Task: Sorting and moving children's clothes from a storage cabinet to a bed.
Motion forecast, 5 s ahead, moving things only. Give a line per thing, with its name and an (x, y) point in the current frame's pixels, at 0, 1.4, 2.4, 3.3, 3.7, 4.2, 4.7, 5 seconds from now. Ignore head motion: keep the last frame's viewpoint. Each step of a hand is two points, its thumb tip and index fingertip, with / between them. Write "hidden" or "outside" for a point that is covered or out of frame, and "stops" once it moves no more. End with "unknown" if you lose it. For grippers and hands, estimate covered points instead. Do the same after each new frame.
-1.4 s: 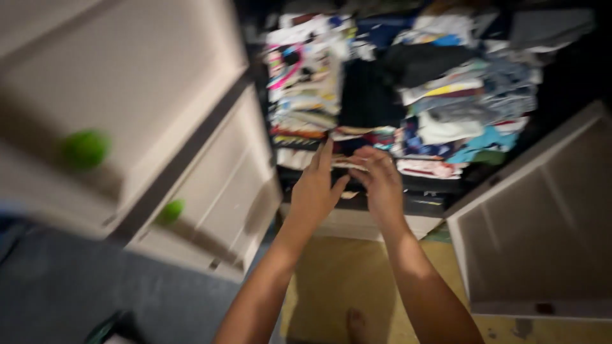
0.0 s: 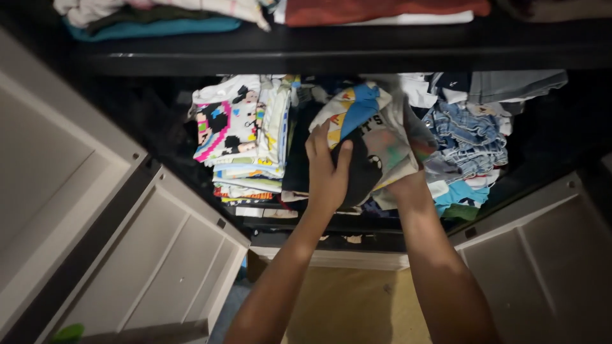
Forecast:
stack of folded shirts with blue and yellow print: (368, 139) outside outside stops
bundle of white, gray and black clothes: hidden hidden hidden (409, 190) (418, 157) (485, 123) (496, 90) (532, 80)
left hand: (348, 144)/(327, 119) outside outside (400, 216)/(374, 176) (399, 168)/(383, 163) (474, 95)/(478, 63) (551, 43)/outside outside
right hand: (388, 143)/(373, 136) outside outside (473, 208)/(462, 183) (497, 131)/(484, 115) (528, 103)/(512, 92) (538, 89)/(519, 76) (583, 85)/(525, 70)

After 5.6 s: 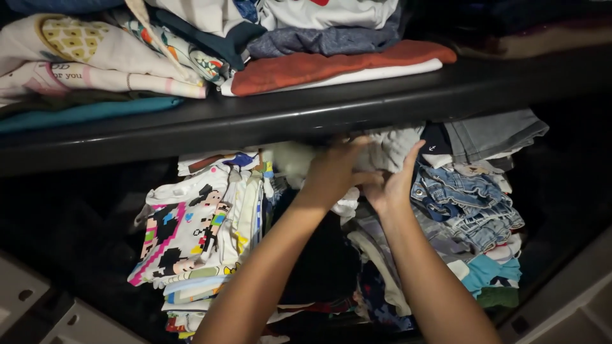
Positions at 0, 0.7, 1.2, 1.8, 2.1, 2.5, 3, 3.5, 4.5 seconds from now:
bundle of white, gray and black clothes: (373, 158) (363, 177) (348, 180) (365, 187) (356, 200) (302, 249) outside outside outside
left hand: (381, 177)/(368, 139) (368, 171)/(358, 152) (358, 156)/(349, 135) (364, 150)/(348, 134) (359, 188)/(318, 153) (317, 269)/(276, 226) outside unknown
right hand: (424, 141)/(377, 132) (378, 156)/(366, 156) (376, 156)/(362, 156) (382, 175)/(377, 171) (374, 196)/(367, 185) (336, 251)/(323, 226) (246, 338)/(234, 323) outside outside

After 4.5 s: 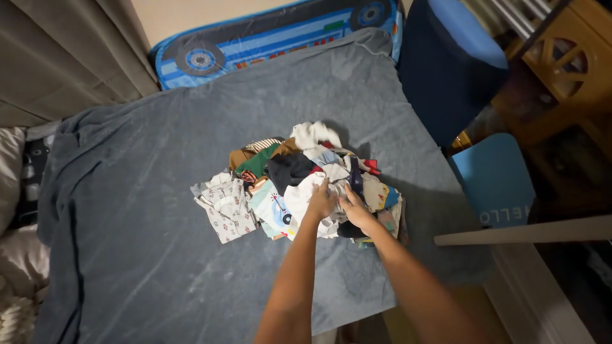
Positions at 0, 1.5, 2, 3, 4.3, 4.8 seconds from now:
left hand: (336, 194)/(326, 178) outside outside outside outside outside
right hand: (339, 197)/(345, 183) outside outside outside outside outside

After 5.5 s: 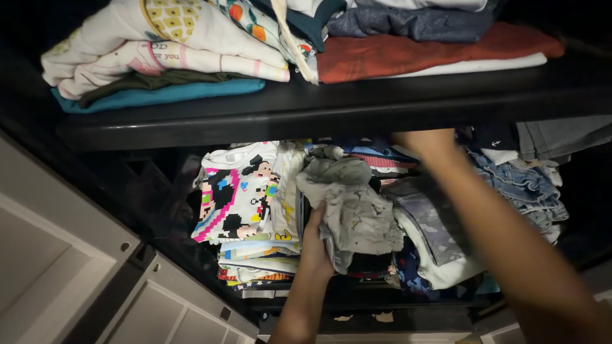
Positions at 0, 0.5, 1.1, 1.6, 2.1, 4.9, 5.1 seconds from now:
bundle of gray and olive patterned clothes: (356, 218) (344, 208) (347, 264) (327, 266) (351, 299) (344, 260) (327, 269)
green and mustard garment: hidden hidden hidden hidden hidden (347, 83) (346, 160)
left hand: (323, 204)/(340, 196) (330, 204)/(335, 192) (313, 276)/(331, 269) (299, 283)/(316, 270) (315, 271)/(333, 262) (323, 305)/(333, 303) (309, 268)/(319, 264)
right hand: (392, 116)/(398, 91) (365, 241)/(340, 197) (349, 148)/(351, 133) (334, 170)/(330, 145) (372, 222)/(351, 210) (356, 73)/(373, 49) (367, 182)/(378, 160)

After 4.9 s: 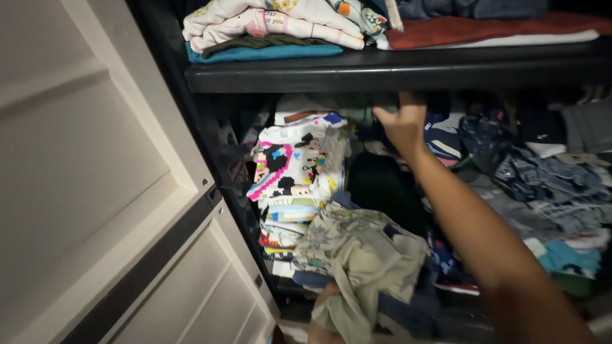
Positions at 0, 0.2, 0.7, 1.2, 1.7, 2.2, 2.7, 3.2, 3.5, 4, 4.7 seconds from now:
bundle of gray and olive patterned clothes: (363, 263) (350, 262) (325, 282) outside outside outside outside hidden hidden hidden hidden
green and mustard garment: (368, 107) (370, 157) outside outside outside outside outside outside hidden hidden hidden
folded stack topped by a pixel Mickey shirt: (296, 164) (296, 164) (296, 164) (296, 164) (296, 164) (296, 164) (296, 164) (296, 164) (296, 164) (263, 184) (267, 178)
left hand: (339, 326)/(349, 324) (327, 283)/(337, 279) (346, 327)/(357, 312) outside outside outside outside (279, 253)/(261, 228) (273, 209)/(263, 176) (282, 207)/(279, 185) (278, 212)/(291, 175)
right hand: (374, 106)/(387, 88) (384, 192)/(394, 171) outside/(383, 337) outside outside outside outside (331, 242)/(328, 235) (323, 205)/(325, 197) (312, 186)/(308, 179) (311, 197)/(314, 182)

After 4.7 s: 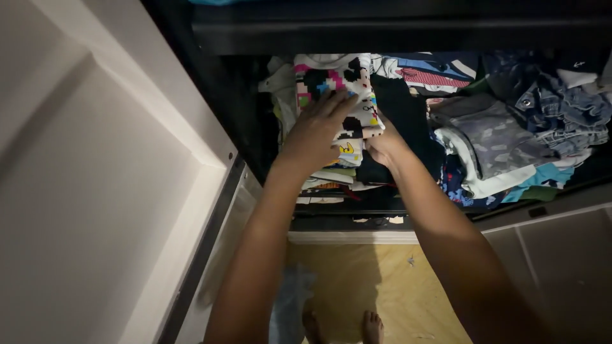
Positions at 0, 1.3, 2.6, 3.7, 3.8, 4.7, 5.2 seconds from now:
folded stack topped by a pixel Mickey shirt: (335, 103) (330, 107) (321, 114) (323, 113) (324, 114) (323, 101) (322, 111)
left hand: (335, 146)/(356, 96) (304, 122)/(284, 95) (315, 104)/(301, 119) (316, 117)/(314, 120) (318, 117)/(315, 117) (330, 119)/(317, 99) (317, 124)/(288, 73)
right hand: (356, 122)/(356, 103) (367, 83)/(360, 80) (356, 106)/(344, 113) (359, 109)/(358, 109) (359, 109)/(358, 109) (356, 97)/(348, 96) (368, 100)/(364, 94)

